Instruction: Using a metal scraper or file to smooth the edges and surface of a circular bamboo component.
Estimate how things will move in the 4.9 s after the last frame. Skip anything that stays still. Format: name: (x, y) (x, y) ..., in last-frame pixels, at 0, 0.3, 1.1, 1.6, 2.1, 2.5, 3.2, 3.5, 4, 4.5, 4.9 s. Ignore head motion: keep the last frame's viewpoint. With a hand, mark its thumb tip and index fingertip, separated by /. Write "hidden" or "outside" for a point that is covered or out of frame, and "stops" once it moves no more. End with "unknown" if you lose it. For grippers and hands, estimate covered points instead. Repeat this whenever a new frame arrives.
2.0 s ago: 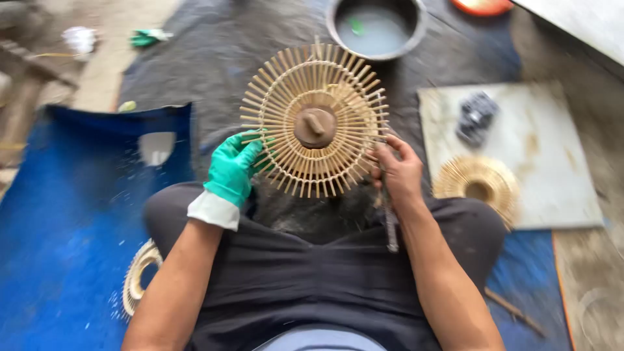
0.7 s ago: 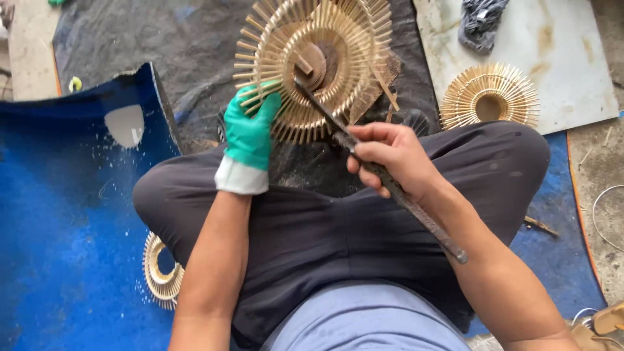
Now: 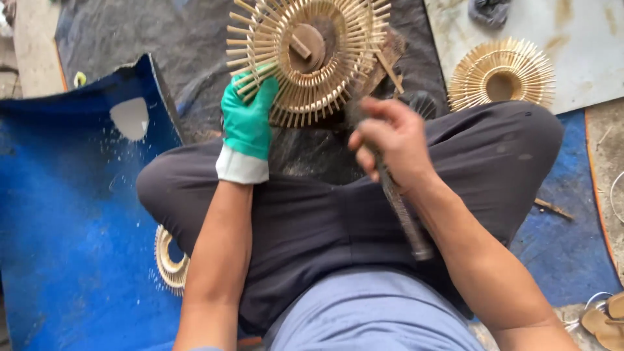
large spoked bamboo ring: (308, 41) (332, 37) (326, 38) (293, 30) (309, 30) (329, 41) (299, 35) (306, 36) (325, 39) (301, 39) (319, 42)
long dark metal scraper knife: (382, 171) (376, 156) (365, 166) (398, 168) (384, 166) (373, 160) (387, 173) (385, 168) (376, 161) (385, 170) (373, 165)
left hand: (270, 85)/(263, 71) (283, 85)/(277, 65) (284, 91)/(271, 68) (259, 83)/(247, 67) (266, 87)/(256, 69) (280, 89)/(271, 68) (261, 87)/(251, 71) (262, 82)/(254, 66) (281, 95)/(265, 69) (261, 84)/(249, 68) (267, 90)/(259, 68)
right hand: (365, 132)/(355, 109) (361, 137)/(349, 119) (353, 136)/(339, 120) (374, 127)/(362, 103) (359, 138)/(343, 122) (361, 137)/(345, 117) (360, 145)/(342, 126) (362, 140)/(347, 120) (367, 130)/(349, 114) (363, 139)/(349, 116) (358, 138)/(344, 119)

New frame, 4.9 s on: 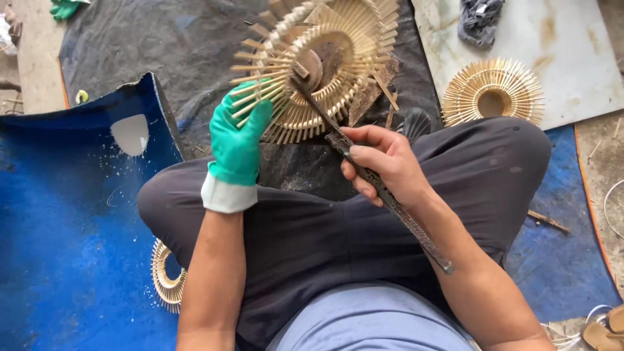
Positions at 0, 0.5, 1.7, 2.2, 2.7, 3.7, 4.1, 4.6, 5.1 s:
large spoked bamboo ring: (317, 59) (312, 60) (304, 55) (297, 53) (309, 49) (293, 54) (298, 52) (288, 52) (290, 50)
left hand: (267, 104)/(259, 83) (265, 103)/(256, 88) (260, 101)/(251, 84) (259, 97)/(253, 85) (275, 106)/(253, 77) (253, 102)/(243, 86) (265, 104)/(242, 80) (250, 100)/(239, 87) (250, 100)/(239, 84)

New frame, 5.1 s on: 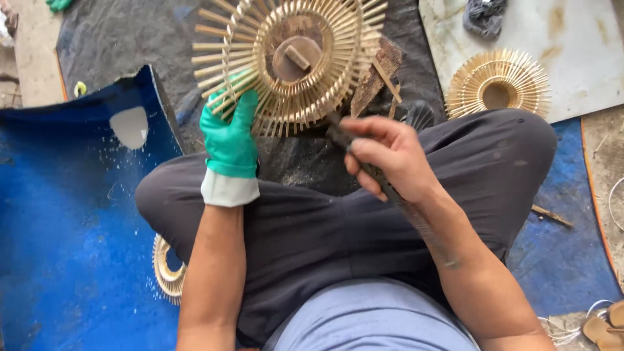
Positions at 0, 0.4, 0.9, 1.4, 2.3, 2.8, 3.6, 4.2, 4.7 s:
large spoked bamboo ring: (291, 45) (304, 45) (298, 48) (297, 51) (287, 48) (293, 49) (287, 49) (291, 54) (293, 59)
long dark metal scraper knife: (375, 174) (364, 164) (364, 167) (368, 171) (363, 158) (365, 156) (373, 171) (369, 165) (371, 179)
left hand: (250, 96)/(239, 80) (267, 101)/(244, 71) (254, 95)/(243, 79) (252, 97)/(242, 85) (245, 99)/(235, 84) (249, 97)/(242, 83) (248, 95)/(237, 79) (252, 99)/(241, 84) (255, 104)/(248, 90)
right hand: (351, 150)/(335, 131) (352, 145)/(334, 123) (351, 148)/(332, 128) (352, 147)/(338, 129) (364, 136)/(352, 112) (360, 142)/(344, 120) (351, 147)/(338, 124) (358, 144)/(342, 126) (351, 157)/(335, 136)

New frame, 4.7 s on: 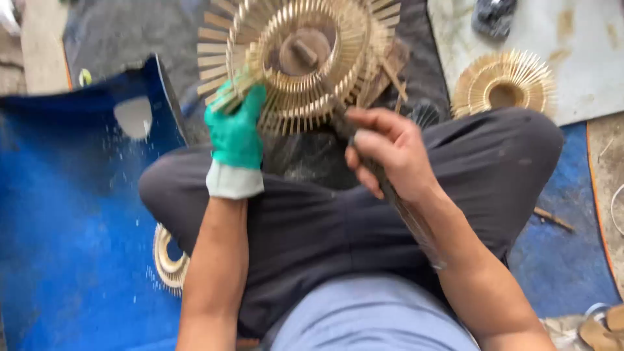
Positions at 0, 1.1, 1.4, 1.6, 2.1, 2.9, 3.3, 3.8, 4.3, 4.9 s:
large spoked bamboo ring: (300, 47) (318, 47) (312, 37) (308, 46) (303, 46) (296, 46) (290, 42) (297, 48) (302, 46) (299, 55)
long dark metal scraper knife: (375, 171) (365, 162) (363, 162) (359, 162) (368, 146) (365, 164) (368, 144) (376, 172) (368, 163) (376, 175)
right hand: (355, 147)/(340, 127) (351, 146)/(336, 127) (353, 140)/(334, 122) (351, 137)/(333, 121) (367, 127)/(355, 104) (351, 139)/(334, 120) (364, 132)/(350, 108) (352, 142)/(337, 123) (353, 144)/(337, 125) (354, 141)/(339, 120)

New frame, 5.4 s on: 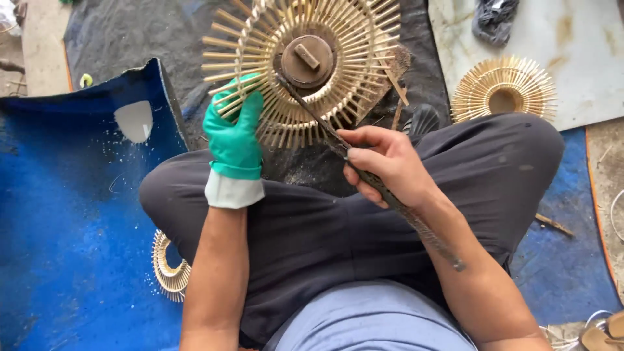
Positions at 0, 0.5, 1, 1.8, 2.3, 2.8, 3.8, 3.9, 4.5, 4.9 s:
large spoked bamboo ring: (302, 59) (314, 60) (300, 54) (307, 60) (306, 68) (301, 64) (274, 68) (275, 72) (275, 79) (269, 72)
long dark metal scraper knife: (369, 174) (365, 166) (360, 172) (377, 183) (379, 175) (382, 170) (339, 52) (335, 47) (332, 46) (333, 55)
left hand: (257, 96)/(244, 80) (262, 98)/(247, 71) (256, 100)/(247, 87) (257, 104)/(249, 94) (260, 104)/(252, 90) (255, 102)/(248, 89) (242, 101)/(213, 73) (243, 98)/(216, 78) (256, 72)/(255, 53) (270, 76)/(274, 49)
right hand: (354, 152)/(341, 134) (357, 144)/(343, 122) (356, 148)/(342, 133) (353, 150)/(340, 132) (357, 156)/(343, 138) (365, 148)/(348, 129) (327, 66)/(333, 62) (323, 64)/(327, 59) (322, 62)/(327, 57) (322, 70)/(327, 66)

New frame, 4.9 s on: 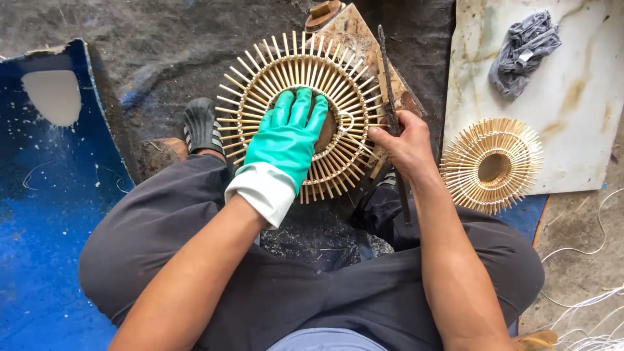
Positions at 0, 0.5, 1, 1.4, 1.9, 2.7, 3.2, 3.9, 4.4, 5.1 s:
large spoked bamboo ring: (302, 117) (310, 121) (305, 130) (296, 133) (292, 131) (303, 139) (308, 122) (311, 123) (315, 124) (315, 132)
long dark metal scraper knife: (394, 125) (416, 119) (401, 101) (387, 83) stops
round wooden mold with block handle: (317, 127) (315, 126) (305, 135) (295, 139) (293, 138) (301, 149) (309, 137) (309, 129) (315, 130) (317, 138)
left hand: (305, 134)/(320, 98) (294, 114)/(302, 93) (294, 115)/(278, 114) (292, 105)/(278, 107) (292, 105)/(281, 104) (291, 108)/(281, 111) (289, 104)/(281, 108) (289, 150)/(266, 103) (261, 139)/(265, 117) (285, 130)/(295, 100)
right hand: (371, 131)/(377, 121) (405, 120)/(406, 117) (395, 86)/(398, 89) (304, 105)/(325, 113) (302, 106)/(324, 110) (303, 112)/(322, 116) (304, 101)/(325, 113) (303, 99)/(326, 95) (350, 61)/(357, 56) (348, 142)/(351, 151)

